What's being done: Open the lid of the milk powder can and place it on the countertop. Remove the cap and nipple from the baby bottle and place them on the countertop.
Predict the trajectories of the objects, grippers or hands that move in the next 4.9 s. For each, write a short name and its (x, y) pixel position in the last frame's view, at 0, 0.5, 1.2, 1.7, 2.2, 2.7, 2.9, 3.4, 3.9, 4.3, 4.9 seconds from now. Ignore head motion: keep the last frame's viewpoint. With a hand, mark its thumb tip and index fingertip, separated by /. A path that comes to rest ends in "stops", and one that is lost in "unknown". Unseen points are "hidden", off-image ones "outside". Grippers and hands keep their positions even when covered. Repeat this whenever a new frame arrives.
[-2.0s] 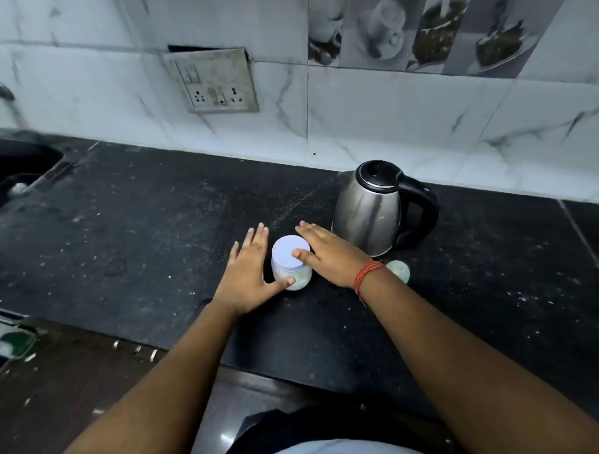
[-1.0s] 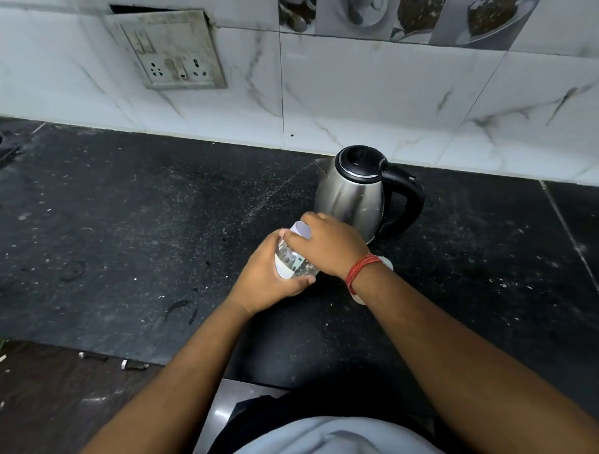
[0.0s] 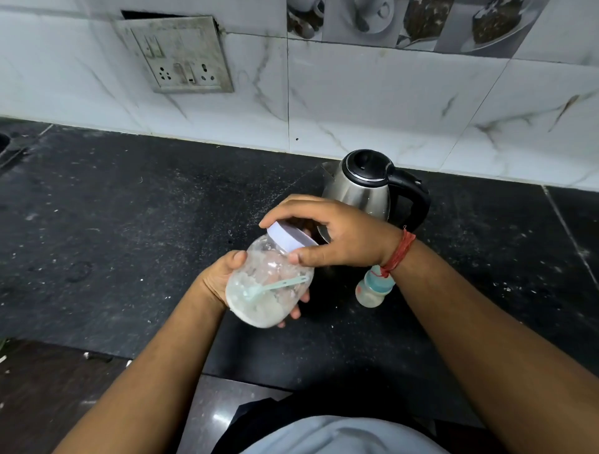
clear milk powder jar: (268, 284) (271, 266) (262, 264) stops
round lavender lid: (291, 237) (311, 198) (304, 275) (310, 275) stops
mint green measuring scoop: (272, 286) (271, 267) (256, 259) stops
clear baby bottle: (370, 293) (370, 293) (370, 293) (370, 293) (370, 293) (377, 290) (381, 284) (381, 279) (362, 281) (366, 274) (369, 272)
clear dome bottle cap: (387, 271) (387, 271) (387, 271) (387, 271) (387, 271) (387, 271) (400, 262) (400, 256) (420, 249) (420, 289) hidden
bottle nipple with blue ring: (379, 279) (379, 279) (379, 279) (379, 279) (379, 279) (381, 280) (387, 273) (386, 268) (369, 254) (368, 249) (373, 246)
left hand: (268, 264)/(318, 276) (266, 273)/(289, 252) (274, 291)/(258, 246) (242, 242)/(224, 218) (343, 273)/(336, 228) (383, 300)/(384, 270) (399, 290)/(386, 267) (397, 282)/(381, 268) (375, 275)/(366, 255) (374, 277)/(365, 245) (376, 274)/(367, 248)
right hand: (285, 253)/(267, 221) (306, 224)/(295, 182) (297, 295)/(312, 275) (300, 275)/(308, 245) (375, 247)/(379, 233) (376, 284)/(384, 263) (389, 271)/(393, 256) (380, 255)/(386, 257) (407, 258)/(410, 235) (418, 295)/(420, 274) (392, 258)/(398, 244)

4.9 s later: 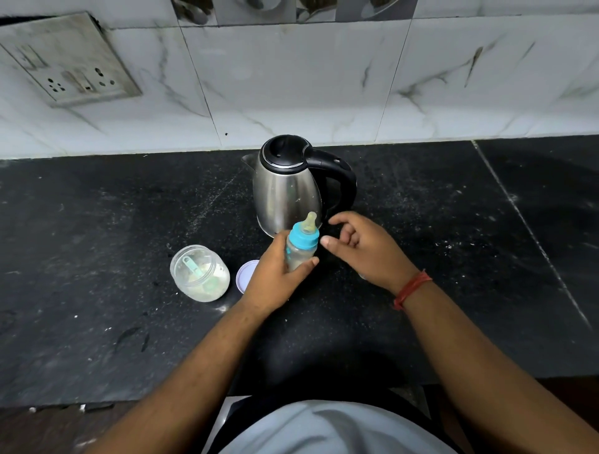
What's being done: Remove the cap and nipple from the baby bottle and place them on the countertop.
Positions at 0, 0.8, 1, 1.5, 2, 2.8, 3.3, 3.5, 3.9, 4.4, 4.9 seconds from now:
clear baby bottle: (298, 261) (312, 262) (314, 267) (306, 255) (303, 257) (301, 258) (305, 256) (302, 249) (301, 253) (300, 262) (293, 265)
bottle nipple with blue ring: (305, 233) (323, 226) (324, 225) (312, 218) (310, 223) (307, 223) (324, 209) (336, 208) (338, 258) (338, 268) (339, 267)
left hand: (315, 260)/(302, 235) (330, 263)/(316, 237) (333, 264)/(330, 229) (323, 254)/(313, 224) (319, 257)/(311, 227) (317, 259)/(311, 229) (322, 260)/(313, 233) (318, 261)/(309, 230) (312, 267)/(306, 243) (312, 277)/(306, 247) (313, 275)/(297, 231)
right hand: (323, 241)/(329, 226) (302, 238)/(311, 230) (314, 239)/(307, 223) (308, 235)/(321, 209) (305, 234)/(309, 215) (314, 237)/(308, 208) (322, 217)/(315, 206) (331, 220)/(332, 202) (335, 270)/(337, 243) (332, 280)/(339, 252) (329, 274)/(345, 216)

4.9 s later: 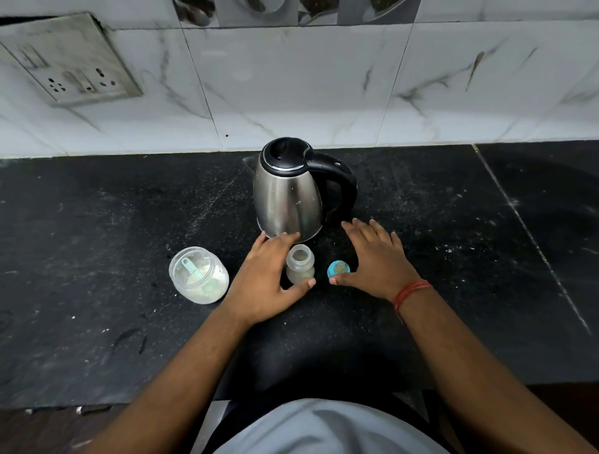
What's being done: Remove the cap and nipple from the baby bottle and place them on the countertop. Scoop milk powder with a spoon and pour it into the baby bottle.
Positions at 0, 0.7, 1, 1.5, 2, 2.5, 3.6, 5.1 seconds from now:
clear milk powder jar: (199, 276) (199, 276) (199, 276) (199, 276) (198, 270) (229, 258) (226, 253) (223, 250)
mint green measuring scoop: (193, 270) (193, 270) (193, 270) (193, 270) (198, 273) hidden (244, 263) (231, 261)
left hand: (313, 278)/(297, 234) (236, 264)/(209, 215) (191, 278)/(160, 229) (193, 304)/(177, 252) (211, 295)/(189, 248) (250, 279)/(225, 232) (241, 275)/(205, 232) (241, 273)/(205, 228)
right hand: (329, 278)/(345, 218) (262, 280)/(284, 218) (230, 288)/(243, 221) (217, 290)/(209, 250) (230, 262)/(219, 240) (239, 261)/(237, 238) (252, 254)/(235, 250) (234, 252)/(231, 248)

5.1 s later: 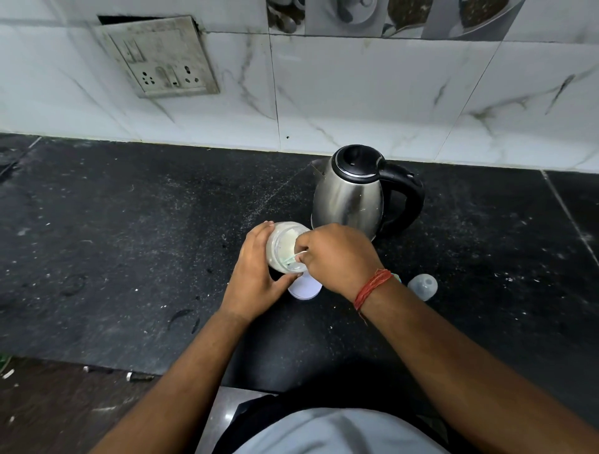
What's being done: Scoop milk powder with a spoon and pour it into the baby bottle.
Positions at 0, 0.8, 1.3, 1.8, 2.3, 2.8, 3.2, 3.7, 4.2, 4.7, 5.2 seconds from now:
clear milk powder jar: (285, 247) (259, 254) (252, 260) stops
mint green measuring scoop: (293, 258) (274, 248) (269, 247) (320, 225) (393, 239) (390, 243) (372, 244) (362, 238) (375, 234) (390, 239) (383, 236)
clear baby bottle: (352, 272) (352, 272) (352, 272) (352, 272) (352, 272) (357, 267) (350, 259) (347, 252) (351, 255) (358, 268) (354, 271)
left hand: (299, 271)/(271, 223) (277, 274)/(247, 237) (266, 276)/(230, 240) (292, 260)/(266, 211) (362, 290)/(344, 242) (358, 282)/(354, 257) (357, 273)/(348, 245) (360, 265)/(348, 236) (363, 267)/(351, 239) (364, 284)/(361, 257) (358, 276)/(348, 241)
right hand: (299, 250)/(295, 246) (299, 249)/(294, 250) (292, 250)/(286, 251) (343, 230)/(339, 230) (416, 243)/(412, 245) (416, 246)/(410, 246) (397, 241)/(390, 243) (376, 243)/(378, 247) (397, 233)/(393, 236) (417, 244)/(410, 243) (406, 234)/(402, 235)

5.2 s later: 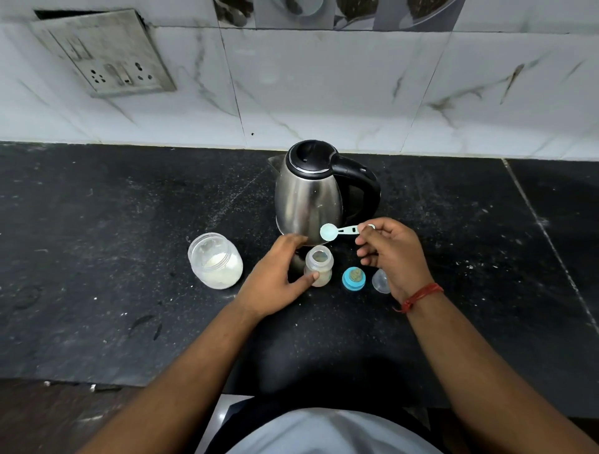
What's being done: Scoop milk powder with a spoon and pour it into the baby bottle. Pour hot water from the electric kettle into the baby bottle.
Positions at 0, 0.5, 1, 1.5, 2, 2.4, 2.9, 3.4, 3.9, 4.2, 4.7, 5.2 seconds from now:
mint green measuring scoop: (341, 231) (267, 223) (214, 245) (219, 252) (224, 254) (224, 254) (224, 254) (224, 254) hidden hidden hidden hidden
clear baby bottle: (319, 266) (319, 266) (319, 266) (319, 266) (319, 266) (319, 266) (319, 264) (302, 250) (276, 230) (255, 214) (254, 187) (259, 190)
steel electric kettle: (311, 193) (311, 193) (311, 193) (311, 193) (311, 193) (311, 193) (311, 193) (312, 193) (313, 198) (316, 201) (351, 192) (360, 206)
left hand: (317, 272)/(308, 237) (227, 242)/(211, 211) (181, 263)/(155, 221) (186, 261)/(166, 218) (230, 239)/(212, 188) (317, 268)/(304, 227) (326, 278)/(324, 251) (312, 259)/(305, 233) (288, 237)/(278, 211) (268, 223)/(256, 196) (269, 203)/(254, 166) (273, 207)/(258, 168)
right hand: (362, 228)/(358, 230) (284, 214)/(283, 220) (215, 234)/(219, 240) (213, 239)/(216, 244) (249, 205)/(248, 203) (364, 176)/(361, 174) (364, 201)/(371, 185) (348, 197)/(349, 189) (350, 206)/(350, 196) (354, 210)/(357, 201) (408, 184)/(415, 175) (421, 175)/(430, 163)

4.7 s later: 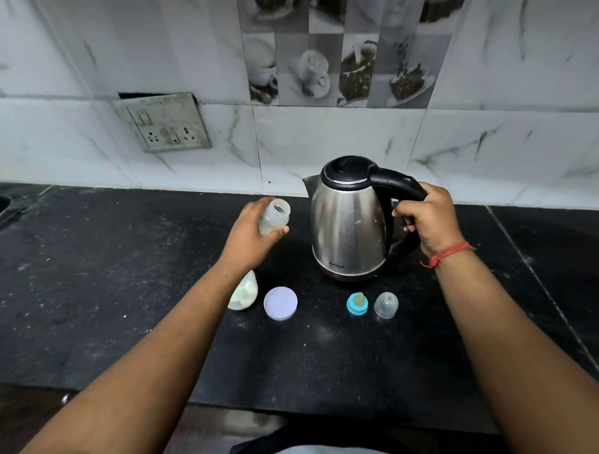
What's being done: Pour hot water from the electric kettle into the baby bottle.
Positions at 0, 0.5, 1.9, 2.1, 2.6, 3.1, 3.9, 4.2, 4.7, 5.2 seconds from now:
clear baby bottle: (274, 217) (279, 219) (276, 230) (277, 227) (279, 224) (280, 221) (282, 222) (284, 234) (285, 251) (289, 256)
steel electric kettle: (351, 219) (357, 226) (352, 227) (352, 222) (353, 220) (354, 216) (352, 220) (349, 222) (331, 225) (328, 226)
left hand: (285, 229)/(275, 202) (289, 233)/(278, 202) (287, 243)/(277, 212) (287, 240)/(278, 210) (289, 236)/(279, 206) (291, 233)/(282, 204) (293, 234)/(285, 208) (298, 242)/(288, 218) (297, 257)/(288, 234) (301, 264)/(292, 239)
right hand: (394, 213)/(399, 206) (400, 203)/(406, 194) (375, 193)/(380, 186) (374, 189)/(379, 182) (377, 186)/(380, 180) (375, 182)/(379, 176) (381, 192)/(384, 182) (383, 204)/(388, 195) (360, 218)/(365, 210) (363, 223)/(359, 212)

